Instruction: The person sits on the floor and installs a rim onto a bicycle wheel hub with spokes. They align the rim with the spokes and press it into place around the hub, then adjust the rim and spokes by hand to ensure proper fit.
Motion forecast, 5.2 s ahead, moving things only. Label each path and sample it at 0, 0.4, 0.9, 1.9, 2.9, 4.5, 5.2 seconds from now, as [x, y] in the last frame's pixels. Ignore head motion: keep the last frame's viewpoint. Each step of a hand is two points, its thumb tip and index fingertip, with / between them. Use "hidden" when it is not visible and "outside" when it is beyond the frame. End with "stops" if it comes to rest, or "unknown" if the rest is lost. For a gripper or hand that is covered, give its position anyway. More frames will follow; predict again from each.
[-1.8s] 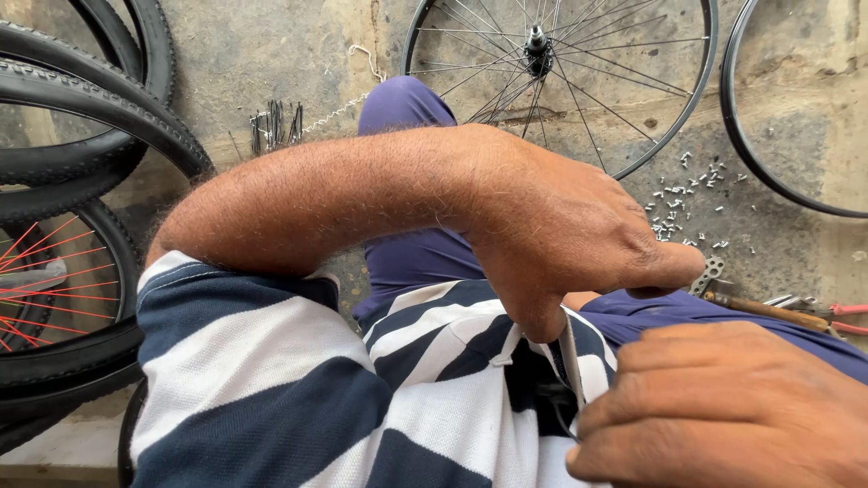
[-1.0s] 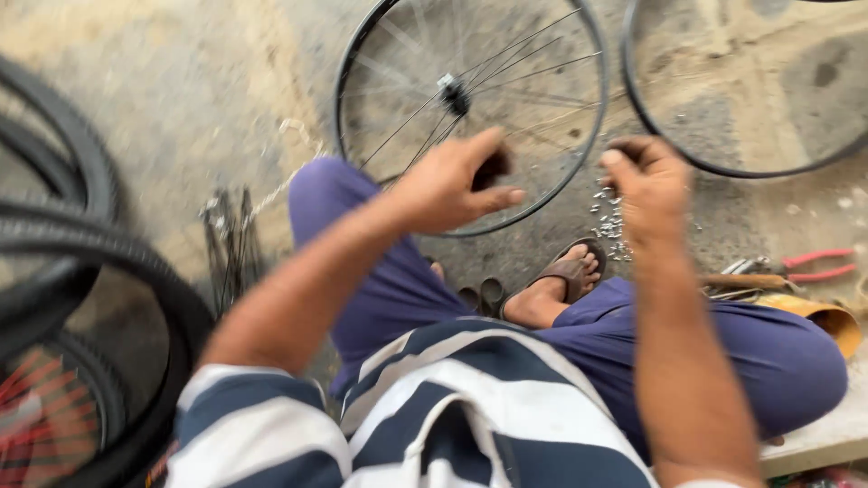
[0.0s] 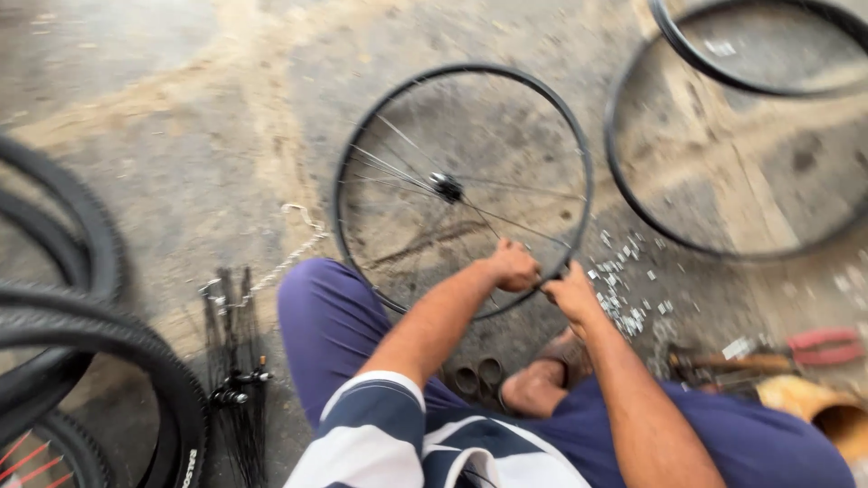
black bicycle wheel with hub and spokes: [458, 190] [458, 190] [458, 185] [470, 158] [461, 160] [462, 126] [492, 144]
left hand: [538, 282]/[535, 277] [560, 254]/[566, 247] [565, 243]/[557, 241] [490, 136]/[472, 122] [490, 111]/[465, 82] [473, 56]/[465, 48] [457, 181]/[459, 175]
right hand: [543, 284]/[553, 261] [545, 292]/[556, 266] [537, 290]/[549, 277] [590, 246]/[594, 226] [533, 188]/[529, 201] [496, 208]/[493, 175] [501, 201]/[503, 194]

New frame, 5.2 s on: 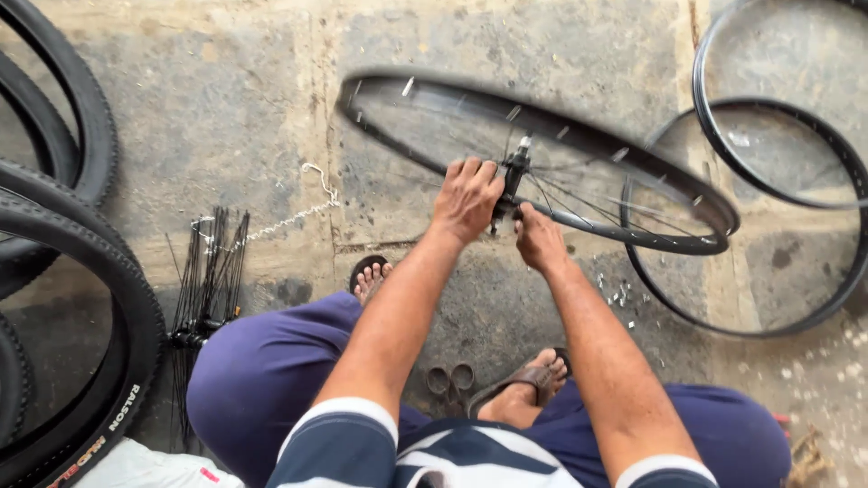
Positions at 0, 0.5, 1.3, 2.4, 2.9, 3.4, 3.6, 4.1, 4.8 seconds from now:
black bicycle wheel with hub and spokes: [526, 167] [586, 171] [494, 203] [502, 199] stops
left hand: [489, 192]/[493, 186] [532, 187]/[521, 189] [503, 173]/[495, 176] [506, 230]/[493, 222] [501, 229]/[498, 226] [501, 234]/[495, 223] [504, 235]/[501, 227] [500, 235]/[497, 232] [508, 229]/[492, 226]
right hand: [518, 222]/[521, 216] [536, 261]/[536, 258] [506, 286]/[526, 266] [514, 221]/[514, 218] [512, 223]/[510, 227] [505, 226]/[505, 226] [506, 230]/[508, 229] [501, 237]/[508, 241] [509, 238]/[506, 239]

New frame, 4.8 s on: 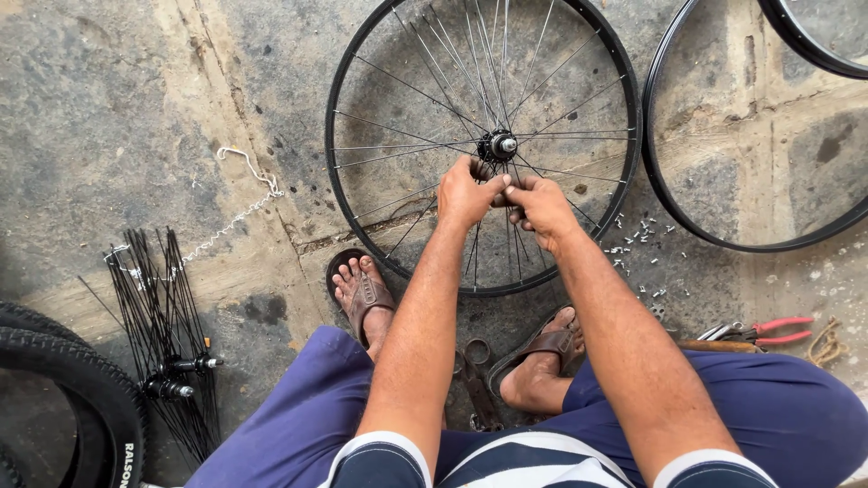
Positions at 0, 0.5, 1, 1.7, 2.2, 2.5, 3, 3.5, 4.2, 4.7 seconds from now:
black bicycle wheel with hub and spokes: [490, 142] [491, 145] [491, 145] [489, 143] [492, 141] [491, 141] [493, 145] [494, 144] [456, 152] [447, 161]
left hand: [504, 180]/[482, 176] [504, 187]/[492, 185] [491, 189]/[487, 185] [485, 187]/[481, 176] [500, 205]/[503, 216] [505, 225]/[491, 221] [513, 236]/[493, 230] [516, 236]/[494, 227] [509, 273]/[492, 268] [518, 268]/[504, 264]
right hand: [507, 191]/[503, 191] [503, 206]/[500, 202] [485, 210]/[494, 200] [493, 229]/[501, 216] [491, 271]/[479, 272] [542, 260]/[563, 254] [588, 250]/[603, 239] [590, 245]/[615, 233] [580, 232]/[600, 195] [664, 300]/[688, 259]

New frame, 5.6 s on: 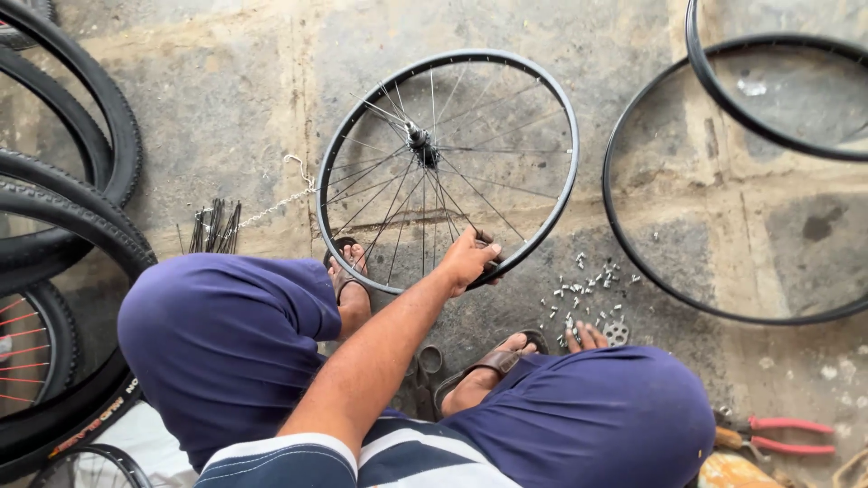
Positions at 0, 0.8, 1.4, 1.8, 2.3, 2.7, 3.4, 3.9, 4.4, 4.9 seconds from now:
black bicycle wheel with hub and spokes: [437, 160] [439, 170] [448, 182] [451, 183] [452, 184] [454, 183] [457, 185] [454, 182] [442, 173] [446, 170]
left hand: [498, 246]/[490, 242] [500, 253]/[497, 259] [507, 272]/[503, 275] [511, 274]/[505, 279] [523, 275]/[517, 275] [531, 273]/[522, 276] [531, 273]/[523, 276] [528, 272]/[522, 275] [517, 274]/[518, 265] [522, 275]/[530, 261]
right hand: [559, 344]/[561, 319] [676, 274]/[650, 292] [483, 130]/[475, 142] [481, 124]/[476, 131] [562, 267]/[558, 261] [558, 295]/[552, 292] [547, 301]/[550, 297] [543, 298]/[551, 294] [528, 291]/[534, 283] [525, 287]/[530, 279]

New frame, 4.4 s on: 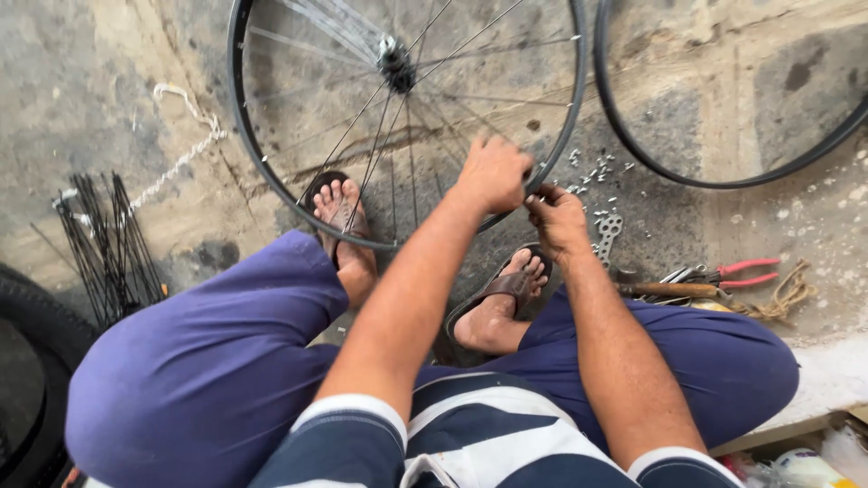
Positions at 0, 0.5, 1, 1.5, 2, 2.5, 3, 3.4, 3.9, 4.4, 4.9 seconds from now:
left hand: [524, 190]/[522, 178] [522, 185]/[527, 166] [519, 181]/[529, 165] [516, 182]/[529, 167] [515, 182]/[529, 170] [508, 184]/[517, 185] [514, 181]/[518, 186] [512, 182]/[517, 188] [511, 180]/[516, 188] [524, 189]/[525, 171] [520, 168]/[525, 157]
right hand: [526, 198]/[528, 187] [521, 194]/[522, 183] [536, 196]/[529, 184] [535, 192]/[533, 186] [533, 190]/[530, 186] [530, 192]/[532, 182] [531, 195]/[534, 182] [530, 194]/[534, 181] [528, 194]/[532, 182] [531, 191]/[534, 178] [538, 179]/[533, 167]

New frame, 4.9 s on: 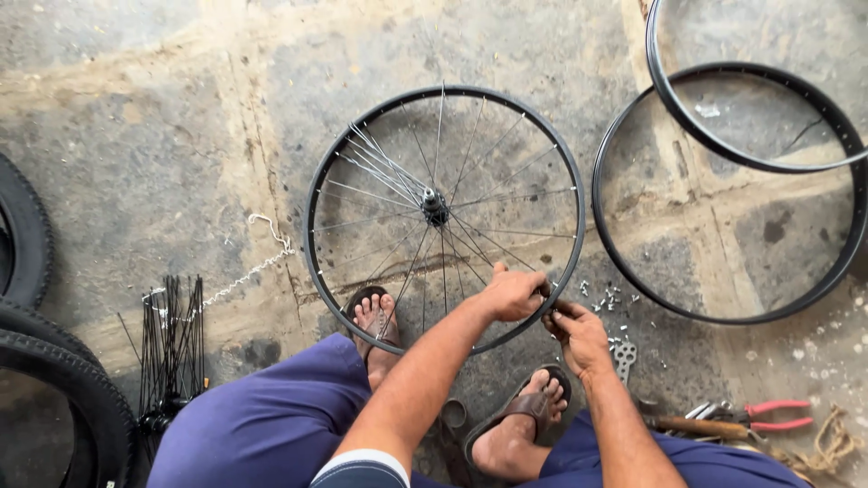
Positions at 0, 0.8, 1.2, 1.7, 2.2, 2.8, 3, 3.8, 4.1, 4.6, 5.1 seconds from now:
left hand: [538, 302]/[543, 292] [534, 301]/[542, 286] [534, 294]/[539, 285] [530, 294]/[540, 280] [525, 288]/[532, 280] [510, 275]/[499, 264] [519, 284]/[513, 270] [507, 239]/[493, 239] [510, 252]/[502, 254] [519, 290]/[503, 270] [506, 278]/[493, 267]
right hand: [556, 312]/[551, 302] [548, 301]/[543, 292] [547, 297]/[542, 289] [544, 291]/[540, 283] [539, 291]/[534, 284] [539, 291]/[534, 285] [539, 300]/[536, 294] [542, 298]/[537, 291] [538, 289]/[532, 280] stops

